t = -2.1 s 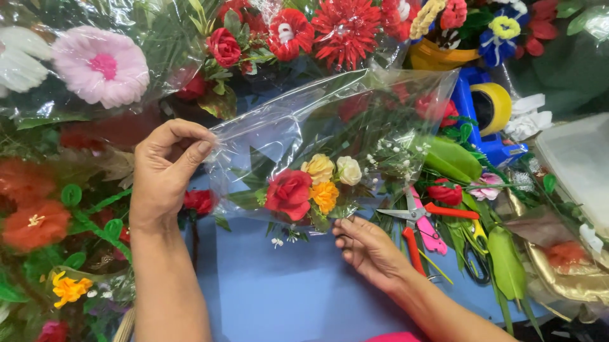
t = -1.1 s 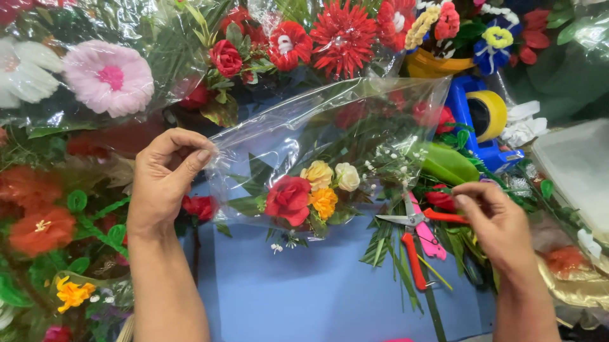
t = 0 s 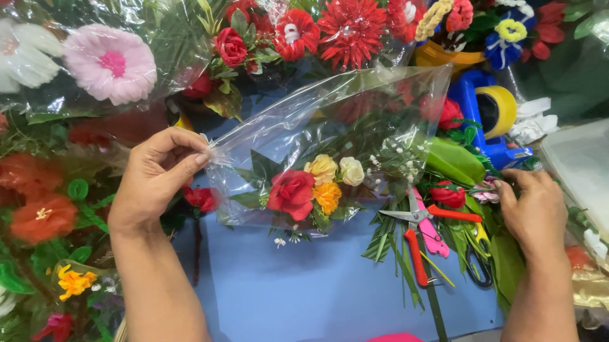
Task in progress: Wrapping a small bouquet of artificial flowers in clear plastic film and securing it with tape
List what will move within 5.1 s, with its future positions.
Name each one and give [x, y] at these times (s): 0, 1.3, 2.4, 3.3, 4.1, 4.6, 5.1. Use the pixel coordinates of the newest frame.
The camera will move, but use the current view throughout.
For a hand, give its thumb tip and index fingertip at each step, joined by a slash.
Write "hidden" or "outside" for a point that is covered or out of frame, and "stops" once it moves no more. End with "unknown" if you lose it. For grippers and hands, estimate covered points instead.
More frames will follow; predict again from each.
piece of clear tape: hidden hidden [514, 146] [515, 150] [522, 149] [529, 154] [497, 159]
right hand: [498, 183]/[504, 172] [511, 137]/[513, 138] [523, 151]/[529, 154] [526, 160]/[524, 148] [522, 158]/[534, 139] [527, 165]/[536, 147] [504, 158]/[505, 153]

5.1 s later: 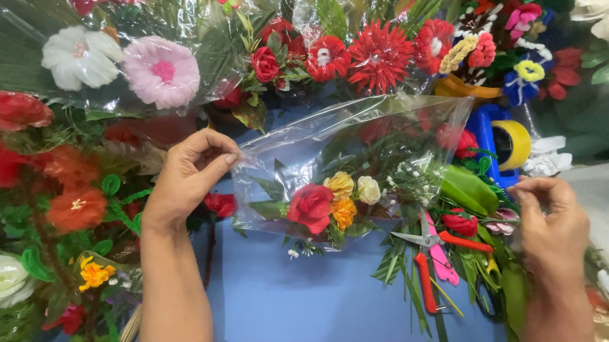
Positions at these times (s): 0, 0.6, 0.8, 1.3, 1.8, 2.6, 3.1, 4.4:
piece of clear tape: [512, 191] [310, 190] [273, 171] [256, 154] [248, 151] [251, 152] [244, 154] hidden
left hand: [235, 156]/[237, 154] [234, 152]/[237, 151] [236, 151]/[238, 151] [238, 152]/[239, 149] [240, 153]/[243, 150] [243, 156]/[246, 156] [240, 163]/[241, 130] [275, 242]/[277, 228]
right hand: [519, 191]/[520, 186] [326, 194]/[314, 188] [284, 176]/[270, 164] [262, 159]/[266, 141] [252, 154]/[259, 134] [258, 148]/[262, 124] [371, 179]/[377, 161] [352, 236]/[355, 235]

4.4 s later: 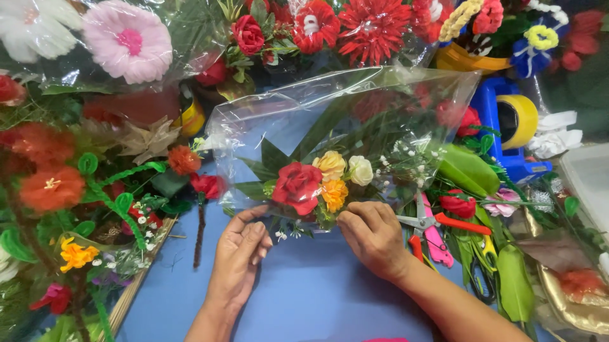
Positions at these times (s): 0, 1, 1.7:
left hand: [262, 224]/[265, 210] [269, 224]/[276, 206] [273, 221]/[274, 219]

